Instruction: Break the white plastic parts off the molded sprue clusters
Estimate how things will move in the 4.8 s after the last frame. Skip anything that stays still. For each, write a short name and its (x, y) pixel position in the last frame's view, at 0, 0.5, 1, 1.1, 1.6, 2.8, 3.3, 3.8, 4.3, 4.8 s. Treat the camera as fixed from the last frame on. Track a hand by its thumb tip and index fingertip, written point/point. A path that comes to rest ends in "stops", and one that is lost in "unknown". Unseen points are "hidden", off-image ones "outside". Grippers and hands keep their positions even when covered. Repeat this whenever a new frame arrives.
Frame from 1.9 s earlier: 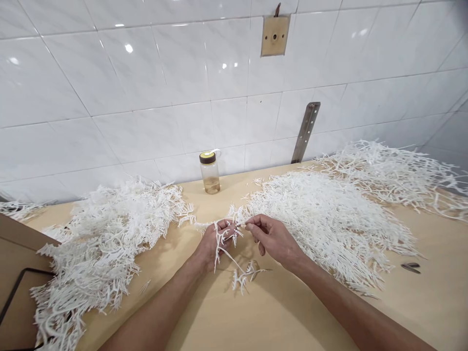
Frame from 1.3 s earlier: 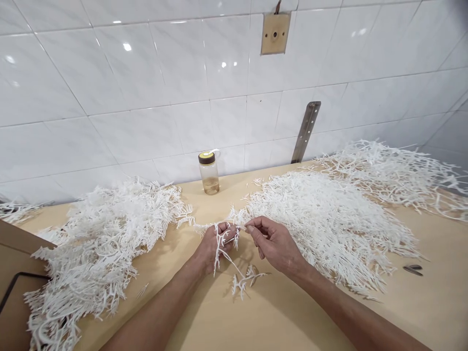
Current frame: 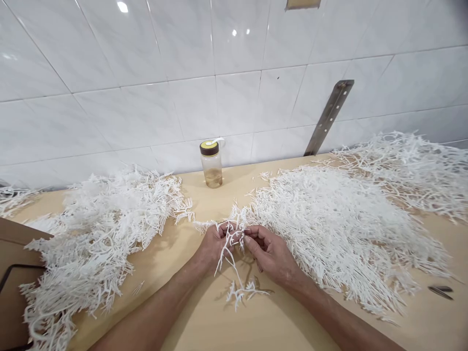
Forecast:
left hand: (247, 234)/(238, 238) (249, 235)/(241, 242) (247, 233)/(242, 241) (246, 233)/(240, 241) (244, 231)/(238, 237) (245, 233)/(240, 239) (246, 234)/(238, 238) (241, 234)/(237, 242) (238, 222)/(231, 236) (240, 225)/(233, 237)
right hand: (246, 239)/(241, 236) (246, 240)/(243, 245) (246, 240)/(244, 241) (246, 239)/(245, 241) (249, 236)/(247, 243) (247, 237)/(246, 241) (245, 238)/(244, 245) (246, 242)/(248, 248) (252, 228)/(257, 236) (244, 233)/(241, 234)

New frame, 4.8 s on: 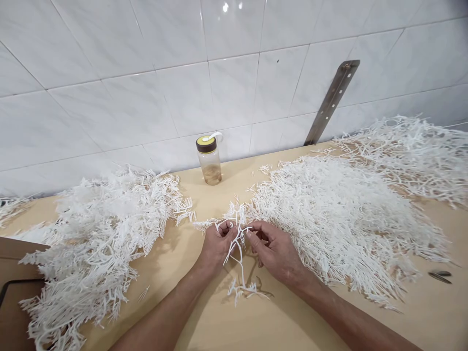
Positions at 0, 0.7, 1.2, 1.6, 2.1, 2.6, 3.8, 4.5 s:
white plastic branched sprue cluster: (236, 238) (239, 238) (237, 238) (241, 233) (241, 233) (229, 232) (235, 234) (232, 238)
right hand: (248, 233)/(245, 233) (250, 235)/(245, 241) (248, 237)/(245, 241) (247, 235)/(250, 239) (247, 238)/(249, 240) (262, 223)/(263, 225) (244, 236)/(244, 241) (242, 240)/(242, 241)

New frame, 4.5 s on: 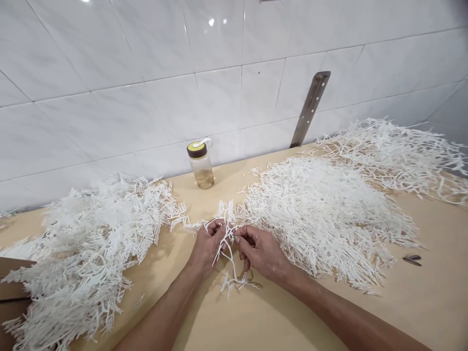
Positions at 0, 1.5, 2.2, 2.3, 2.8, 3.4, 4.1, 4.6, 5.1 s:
white plastic branched sprue cluster: (225, 239) (222, 238) (231, 240) (233, 240) (225, 238) (226, 241) (225, 245) (215, 246) (212, 242)
left hand: (232, 225)/(228, 232) (230, 225)/(225, 231) (237, 230)/(232, 235) (239, 231)/(234, 236) (234, 229)/(230, 236) (234, 228)/(233, 236) (238, 231)/(234, 232) (232, 226)/(231, 229) (226, 222)/(220, 224)
right hand: (235, 240)/(235, 242) (238, 235)/(235, 233) (241, 241)/(243, 246) (240, 242)/(243, 244) (254, 227)/(255, 233) (240, 235)/(242, 244) (232, 255)/(237, 270) (217, 295)/(232, 311) (220, 281)/(224, 294)

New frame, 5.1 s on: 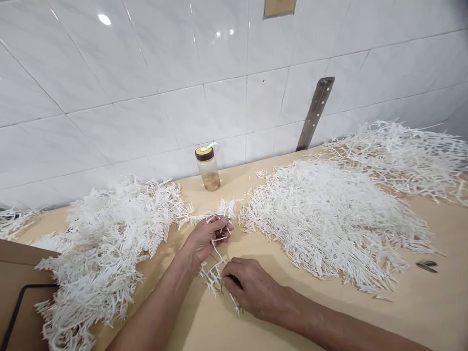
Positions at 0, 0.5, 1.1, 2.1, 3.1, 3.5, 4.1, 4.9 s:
white plastic branched sprue cluster: (218, 240) (224, 230) (232, 225) (233, 220) (240, 219) (237, 219) (239, 220) (233, 217)
left hand: (231, 221)/(226, 223) (244, 213)/(238, 219) (242, 216)/(239, 225) (242, 214)/(236, 229) (249, 217)/(240, 232) (246, 216)/(237, 230) (246, 218)/(239, 232) (241, 213)/(237, 228)
right hand: (226, 278)/(229, 291) (226, 275)/(224, 287) (253, 233)/(247, 235) (247, 221)/(246, 219) (253, 225)/(253, 228) (248, 222)/(247, 228) (246, 224)/(247, 232) (253, 218)/(256, 222)

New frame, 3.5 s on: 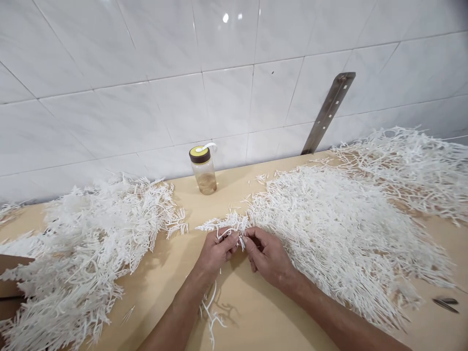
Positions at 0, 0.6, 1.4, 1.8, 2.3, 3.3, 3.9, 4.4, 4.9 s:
right hand: (244, 238)/(243, 244) (242, 239)/(243, 247) (250, 233)/(253, 238) (249, 238)/(246, 238) (249, 240)/(246, 243) (242, 238)/(241, 237) (242, 237)/(243, 249) (241, 243)/(247, 252) (248, 236)/(247, 234)

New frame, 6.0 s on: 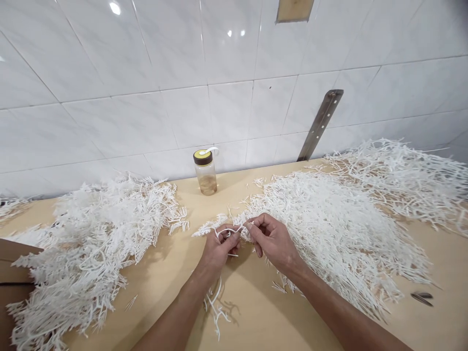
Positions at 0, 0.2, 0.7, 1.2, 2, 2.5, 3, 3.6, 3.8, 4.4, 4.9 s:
left hand: (243, 232)/(241, 234) (238, 233)/(239, 233) (241, 232)/(237, 241) (240, 229)/(233, 241) (242, 230)/(239, 235) (242, 230)/(234, 243) (242, 231)/(237, 240) (246, 234)/(238, 245) stops
right hand: (248, 222)/(254, 233) (247, 224)/(251, 228) (243, 229)/(246, 230) (242, 231)/(245, 234) (247, 231)/(247, 235) (247, 234)/(246, 232) (246, 228)/(244, 236) (249, 230)/(246, 236) (249, 231)/(245, 236) (249, 229)/(246, 228) (247, 233)/(242, 233)

